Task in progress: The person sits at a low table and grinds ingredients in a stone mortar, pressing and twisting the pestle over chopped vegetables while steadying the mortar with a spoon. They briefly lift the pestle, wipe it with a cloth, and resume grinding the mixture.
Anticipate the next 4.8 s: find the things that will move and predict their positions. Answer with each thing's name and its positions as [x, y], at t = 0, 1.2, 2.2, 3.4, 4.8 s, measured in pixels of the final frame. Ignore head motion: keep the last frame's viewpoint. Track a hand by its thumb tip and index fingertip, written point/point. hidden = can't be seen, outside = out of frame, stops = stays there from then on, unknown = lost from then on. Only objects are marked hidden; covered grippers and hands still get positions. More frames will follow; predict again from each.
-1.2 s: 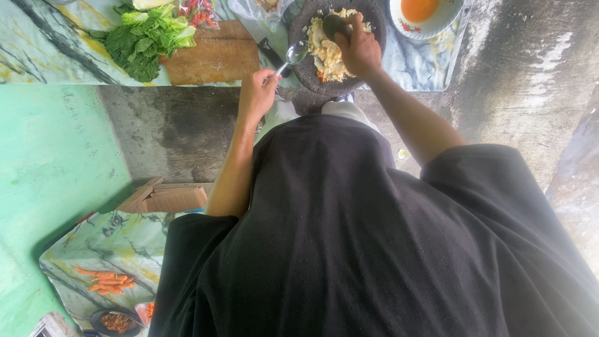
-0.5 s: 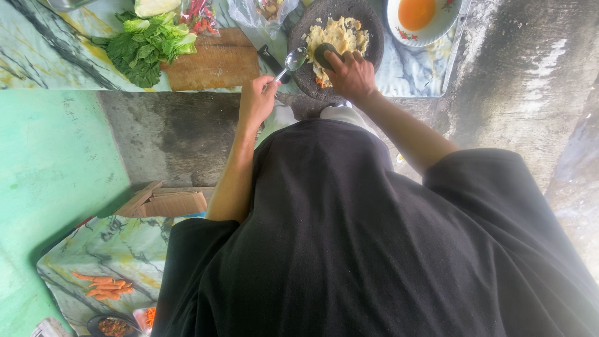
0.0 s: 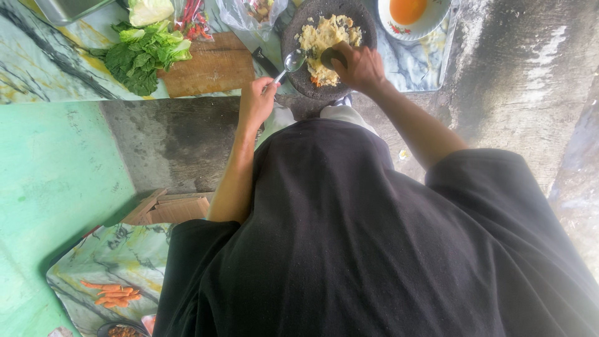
dark stone pestle: [333, 58] [327, 45] [308, 28] [325, 51] [334, 51]
metal spoon: [287, 67] [286, 69] [273, 72] [281, 69] [282, 68]
left hand: [274, 83]/[277, 83] [275, 87]/[277, 86] [265, 90]/[267, 90] [270, 88]/[273, 87] [271, 86]/[273, 85]
right hand: [335, 57]/[335, 48] [325, 44]/[326, 36] [307, 24]/[308, 14] [328, 50]/[323, 44] [333, 45]/[331, 43]

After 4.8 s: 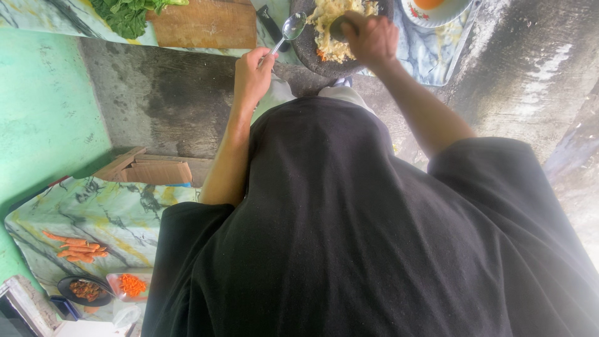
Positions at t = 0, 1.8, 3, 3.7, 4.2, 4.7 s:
dark stone pestle: [343, 27] hidden [363, 13] outside [338, 19] [338, 21]

